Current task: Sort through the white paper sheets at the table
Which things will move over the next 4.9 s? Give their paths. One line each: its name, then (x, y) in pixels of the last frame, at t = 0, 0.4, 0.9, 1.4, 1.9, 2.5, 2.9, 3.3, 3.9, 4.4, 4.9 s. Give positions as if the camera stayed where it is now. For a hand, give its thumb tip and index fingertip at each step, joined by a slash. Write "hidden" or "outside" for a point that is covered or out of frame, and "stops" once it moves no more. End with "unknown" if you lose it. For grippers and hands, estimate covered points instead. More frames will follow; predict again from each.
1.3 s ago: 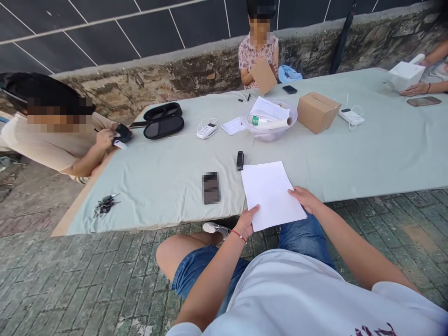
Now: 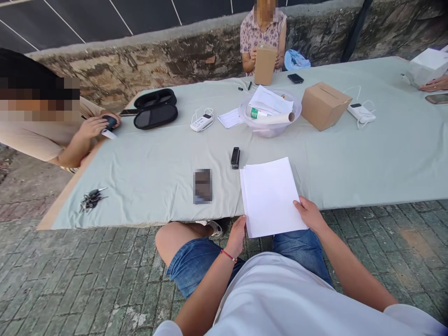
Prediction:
stack of white paper sheets: (272, 197) (268, 202) (270, 212) (267, 167) (275, 159) (275, 163) (276, 161) (269, 157) (274, 195) (276, 202) (277, 206)
left hand: (248, 215)/(251, 218) (254, 219)/(251, 213) (245, 215)/(252, 216) (253, 196)/(254, 191) (258, 175)/(257, 165) (260, 177)/(258, 159) (260, 169)/(255, 156) (255, 166)/(253, 160) (254, 188)/(256, 187) (258, 193)/(261, 192) (260, 192)/(264, 192)
right hand: (294, 201)/(293, 206) (289, 206)/(287, 205) (286, 212)/(282, 209) (289, 183)/(285, 182) (289, 173)/(286, 161) (289, 173)/(285, 157) (286, 170)/(283, 157) (286, 175)/(281, 171) (297, 207)/(291, 209) (314, 193)/(311, 195) (265, 167)/(264, 170)

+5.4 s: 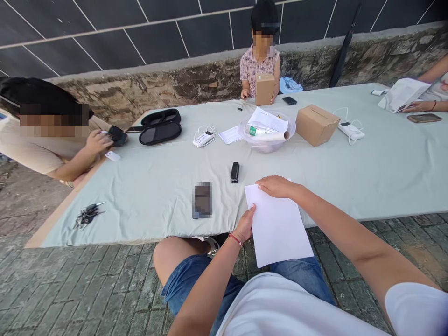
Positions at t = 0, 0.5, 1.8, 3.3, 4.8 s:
stack of white paper sheets: (277, 223) (278, 222) (277, 223) (266, 222) (263, 223)
left hand: (254, 204)/(261, 206) (253, 204)/(261, 205) (251, 203)/(261, 205) (245, 209)/(246, 210) (242, 210)/(244, 209)
right hand: (259, 186)/(258, 188) (254, 190)/(248, 189) (253, 186)/(256, 192) (275, 184)/(276, 188) (235, 189)/(238, 191)

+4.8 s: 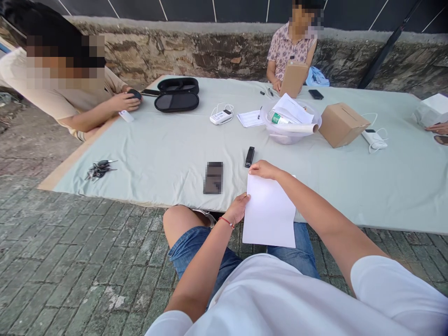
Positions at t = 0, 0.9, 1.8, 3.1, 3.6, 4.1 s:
stack of white paper sheets: (270, 210) (262, 202) (258, 199) hidden (258, 200) (275, 204)
left hand: (253, 194)/(254, 194) (244, 190)/(246, 194) (242, 183)/(244, 186) unknown
right hand: (249, 173)/(251, 176) (251, 169)/(253, 172) (254, 164)/(255, 167) (239, 148)/(242, 148) (253, 144)/(254, 142) (313, 226)/(310, 226)

